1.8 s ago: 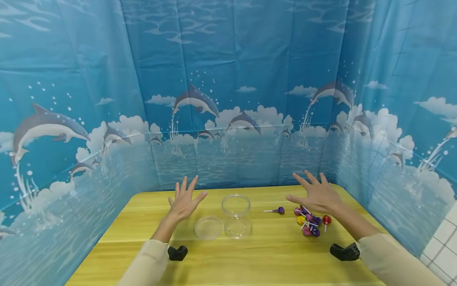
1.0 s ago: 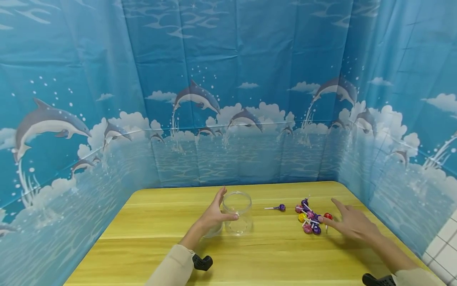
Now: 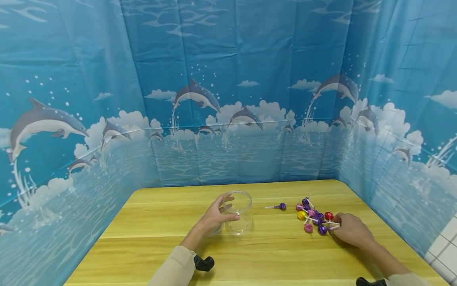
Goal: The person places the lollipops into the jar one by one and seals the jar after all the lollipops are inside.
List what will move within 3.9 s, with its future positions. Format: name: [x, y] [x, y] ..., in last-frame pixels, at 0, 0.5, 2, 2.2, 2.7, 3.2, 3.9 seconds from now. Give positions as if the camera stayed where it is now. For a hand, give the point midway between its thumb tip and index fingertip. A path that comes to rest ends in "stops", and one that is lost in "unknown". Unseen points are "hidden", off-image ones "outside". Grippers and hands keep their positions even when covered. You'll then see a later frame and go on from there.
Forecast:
red lollipop: [328, 216] [327, 215] [284, 183] [275, 184] [250, 187] [231, 202] hidden
right hand: [340, 225] [344, 222] [299, 185] [290, 185] [265, 187] [245, 199] [234, 206]

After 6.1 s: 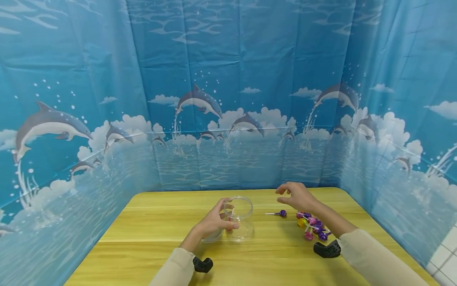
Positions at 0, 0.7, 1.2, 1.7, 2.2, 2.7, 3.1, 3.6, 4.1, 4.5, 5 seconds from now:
purple lollipop with white stick: [321, 234] [321, 234] [321, 234] [321, 234] [323, 234] [319, 223] [308, 212] [295, 203] [272, 194] [254, 196] [239, 202]
right hand: [283, 197] [312, 209] [331, 221] [342, 235] [340, 234] [339, 219] [330, 209] [316, 199] [292, 190] [274, 191] [257, 195]

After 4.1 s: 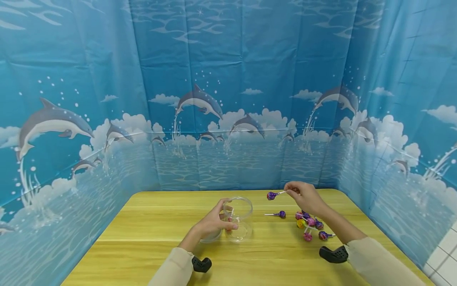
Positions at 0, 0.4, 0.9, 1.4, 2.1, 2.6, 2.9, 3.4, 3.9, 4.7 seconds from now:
purple lollipop with white stick: [272, 195] [255, 197] [239, 203] [230, 219] [237, 234] stops
right hand: [292, 191] [274, 192] [257, 196] [239, 210] [235, 210] [241, 204] [252, 201] [274, 200] [298, 206] [334, 229]

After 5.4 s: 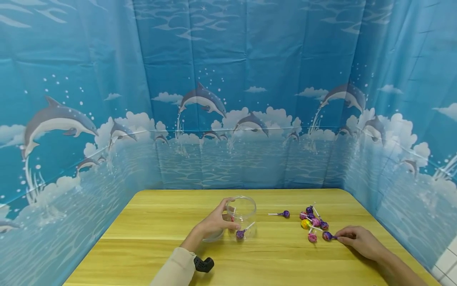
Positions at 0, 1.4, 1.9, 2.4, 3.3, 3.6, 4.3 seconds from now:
purple lollipop: [328, 236] [312, 213] [301, 202] [286, 195] [249, 194] [237, 206] hidden
right hand: [343, 237] [328, 214] [316, 204] [302, 195] [263, 194] [250, 202] [242, 206]

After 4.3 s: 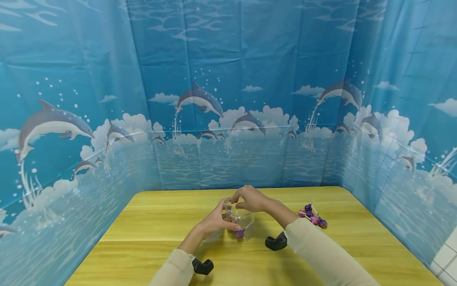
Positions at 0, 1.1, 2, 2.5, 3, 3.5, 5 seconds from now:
purple lollipop: [322, 223] [322, 223] [322, 223] [322, 223] [322, 223] [321, 222] [307, 200]
right hand: [240, 205] [261, 195] [295, 197] [316, 204] [321, 209] [319, 211] [318, 193]

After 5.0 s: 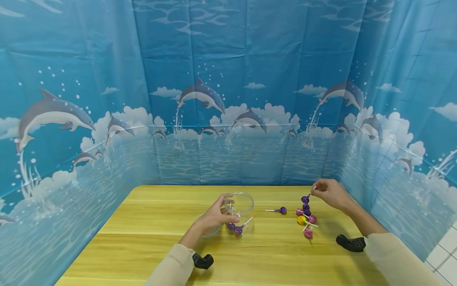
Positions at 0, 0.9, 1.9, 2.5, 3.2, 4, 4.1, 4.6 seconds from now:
purple lollipop: [306, 199] [279, 191] [240, 196] [235, 214] [238, 219] stops
right hand: [317, 192] [291, 183] [251, 188] [241, 193] [247, 191] [266, 190] [269, 190] [282, 193]

